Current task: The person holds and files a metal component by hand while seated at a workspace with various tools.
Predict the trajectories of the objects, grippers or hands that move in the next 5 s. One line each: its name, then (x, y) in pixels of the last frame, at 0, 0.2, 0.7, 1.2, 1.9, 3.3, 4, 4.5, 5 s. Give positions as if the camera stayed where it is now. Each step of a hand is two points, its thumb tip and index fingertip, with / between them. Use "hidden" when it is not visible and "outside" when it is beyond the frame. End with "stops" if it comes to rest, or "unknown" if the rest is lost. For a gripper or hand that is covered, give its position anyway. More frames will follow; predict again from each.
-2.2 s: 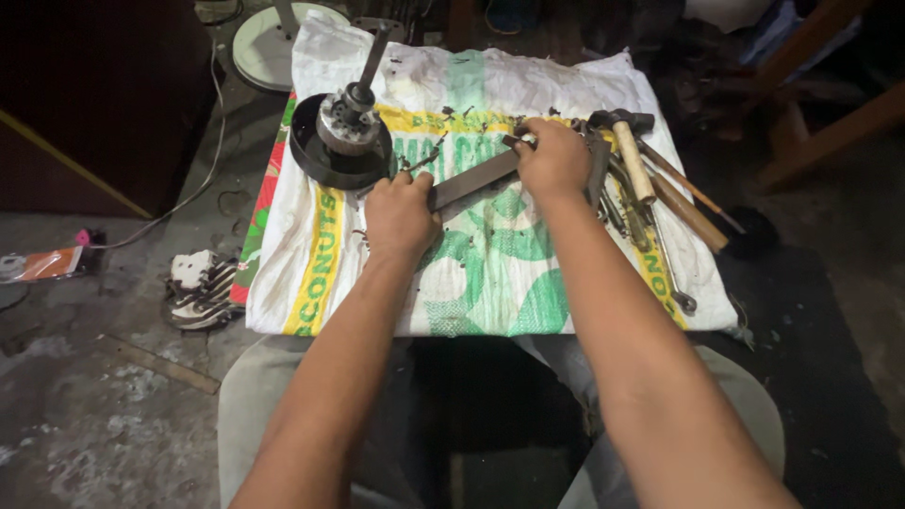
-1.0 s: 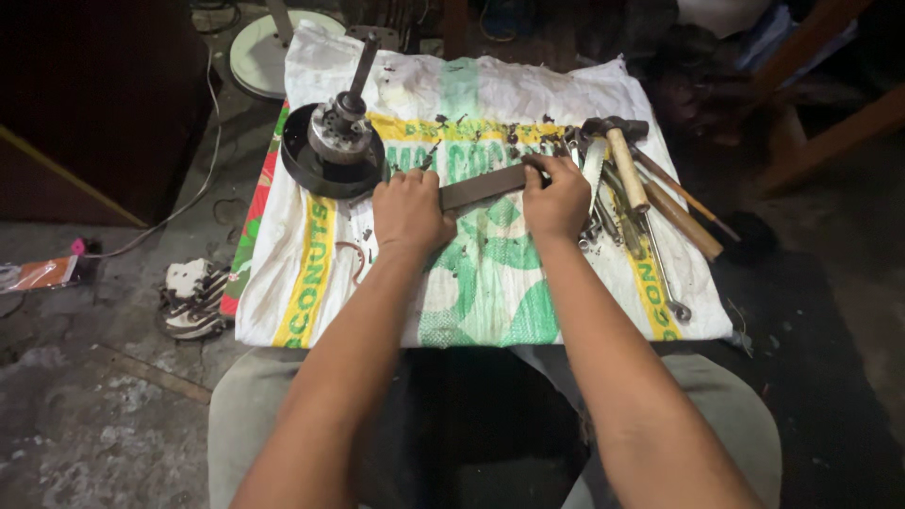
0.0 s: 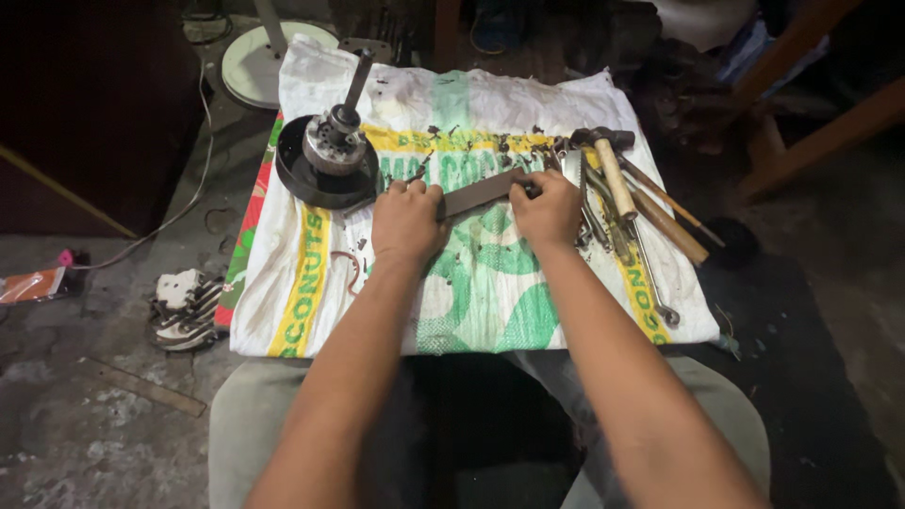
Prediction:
dark folded piece of sandpaper: (527, 184) (530, 163) (529, 162) (525, 161) (523, 169) (520, 173) (537, 185) (536, 164) (526, 173)
right hand: (514, 186)/(523, 178) (516, 170)/(522, 164) (518, 167)/(525, 157) (519, 167)/(525, 156) (516, 177)/(520, 168) (511, 174)/(516, 164) (523, 193)/(528, 184) (524, 168)/(533, 163) (519, 180)/(523, 172)

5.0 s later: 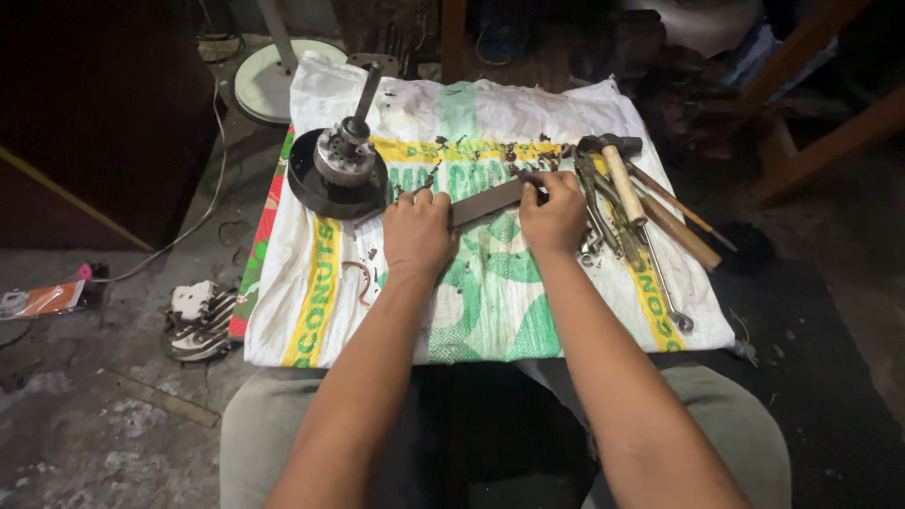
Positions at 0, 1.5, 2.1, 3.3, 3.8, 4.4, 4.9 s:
dark folded piece of sandpaper: (534, 182) (505, 203) (505, 202) (505, 201) (506, 196) (527, 174) (512, 202)
right hand: (528, 189)/(531, 181) (499, 200)/(501, 193) (500, 199)/(503, 193) (503, 197)/(504, 191) (504, 197)/(498, 186) (523, 192)/(523, 183) (497, 202)/(505, 197)

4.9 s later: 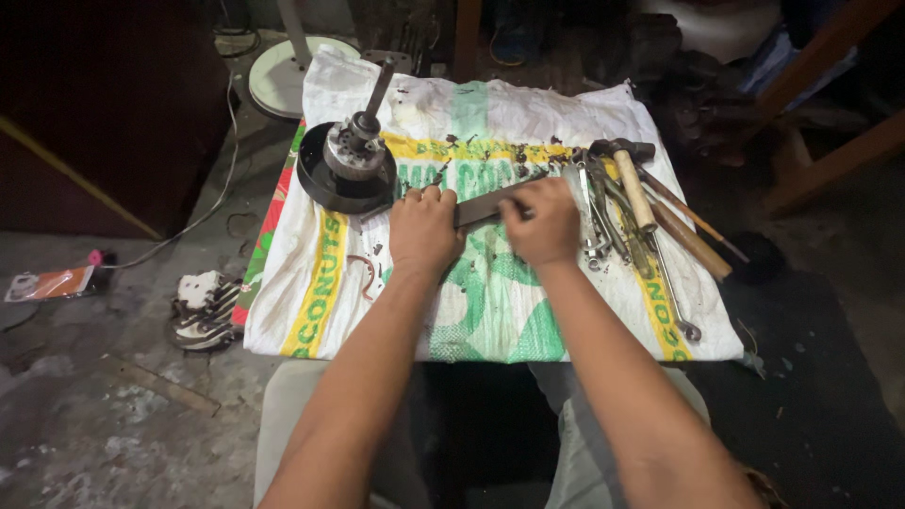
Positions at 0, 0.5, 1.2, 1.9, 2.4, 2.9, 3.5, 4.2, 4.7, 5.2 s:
dark folded piece of sandpaper: (520, 202) (518, 198) (510, 192) (507, 196) (575, 170) (590, 170) (614, 170) (613, 175) (585, 182) (586, 177)
right hand: (505, 202)/(513, 197) (505, 200)/(520, 198) (504, 197)/(504, 187) (513, 212)/(497, 195) (578, 172)/(594, 156) (598, 173)/(600, 166) (628, 174)/(619, 164) (624, 173)/(615, 171) (583, 183)/(597, 167) (580, 179)/(590, 158)

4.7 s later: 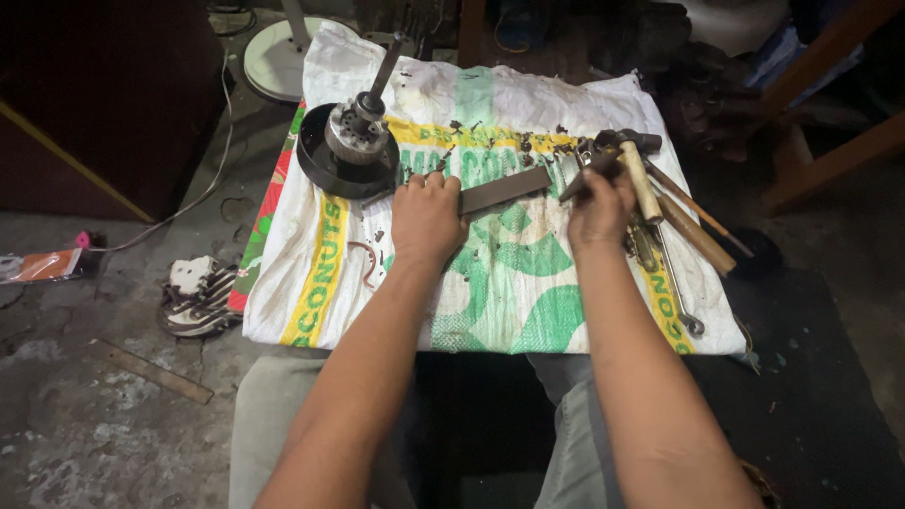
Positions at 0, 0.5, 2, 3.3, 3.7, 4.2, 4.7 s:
dark folded piece of sandpaper: (590, 175) (590, 170) (571, 180) (559, 174) (560, 176) (544, 176) (516, 178)
right hand: (587, 176)/(602, 160) (584, 172)/(595, 150) (564, 167)/(579, 160) (548, 175)/(556, 154) (549, 179)/(556, 169) (550, 181)/(545, 163) (511, 182)/(521, 166)

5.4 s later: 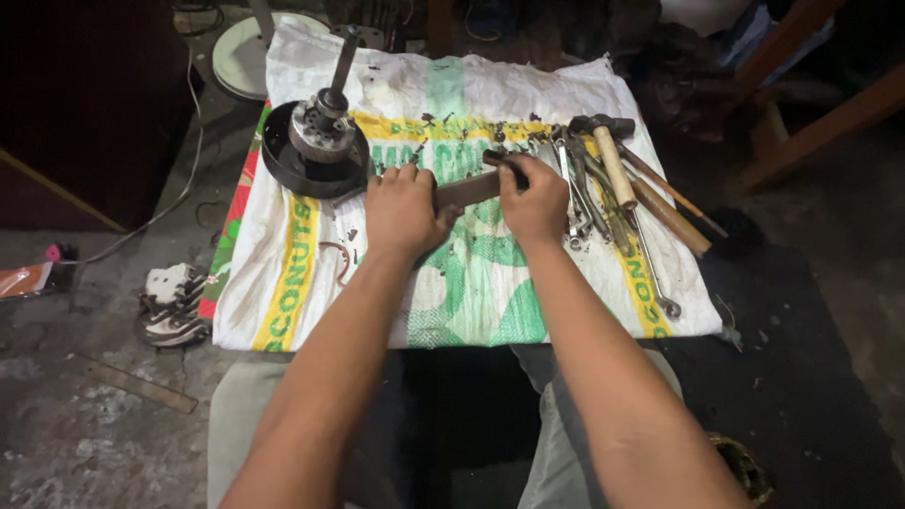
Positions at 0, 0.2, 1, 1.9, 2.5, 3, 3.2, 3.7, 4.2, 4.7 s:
dark folded piece of sandpaper: (505, 165) (499, 164) (473, 175) (509, 157) (520, 157) (471, 171) (512, 155) (516, 154) (507, 153) (500, 157)
right hand: (503, 166)/(508, 156) (500, 168)/(505, 157) (464, 206)/(461, 176) (501, 168)/(503, 157) (505, 167)/(510, 159) (475, 176)/(479, 166) (505, 167)/(508, 157) (511, 167)/(513, 155) (499, 163)/(502, 152) (514, 168)/(513, 157)

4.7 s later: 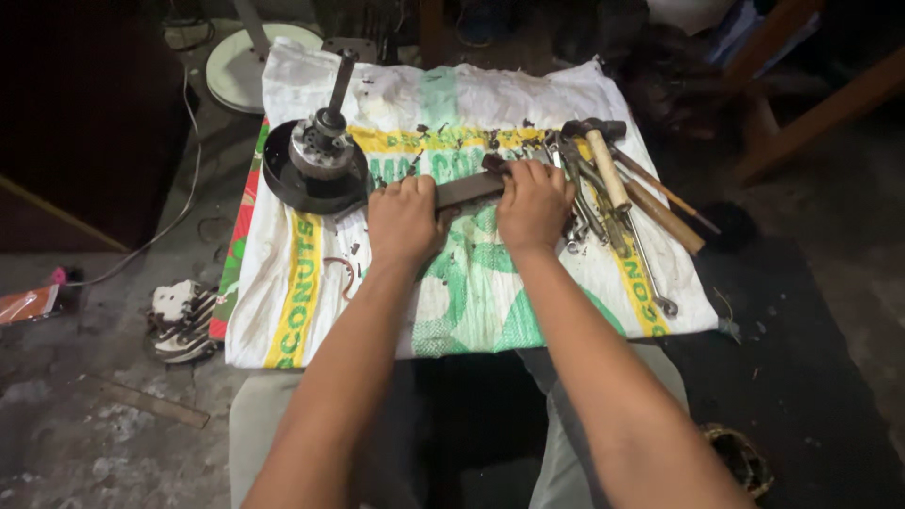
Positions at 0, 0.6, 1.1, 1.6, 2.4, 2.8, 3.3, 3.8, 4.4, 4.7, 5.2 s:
dark folded piece of sandpaper: (498, 167) (499, 166) (501, 165) (495, 169) (462, 185) (487, 180) (491, 178) (499, 178) (507, 172) (555, 171) (559, 169)
left hand: (455, 210)/(427, 192) (455, 204)/(425, 194) (453, 205)/(426, 196) (435, 203)/(433, 196) (434, 205)/(434, 200) (431, 206)/(432, 198) (436, 208)/(434, 199) (433, 206)/(434, 200) (445, 205)/(431, 200) (443, 210)/(428, 202) (440, 213)/(434, 196)
right hand: (511, 177)/(510, 167) (507, 179)/(509, 171) (511, 178)/(513, 167) (511, 183)/(504, 169) (465, 198)/(458, 183) (485, 190)/(484, 176) (496, 188)/(494, 178) (502, 191)/(499, 179) (519, 181)/(517, 172) (557, 172)/(565, 162) (557, 175)/(561, 167)

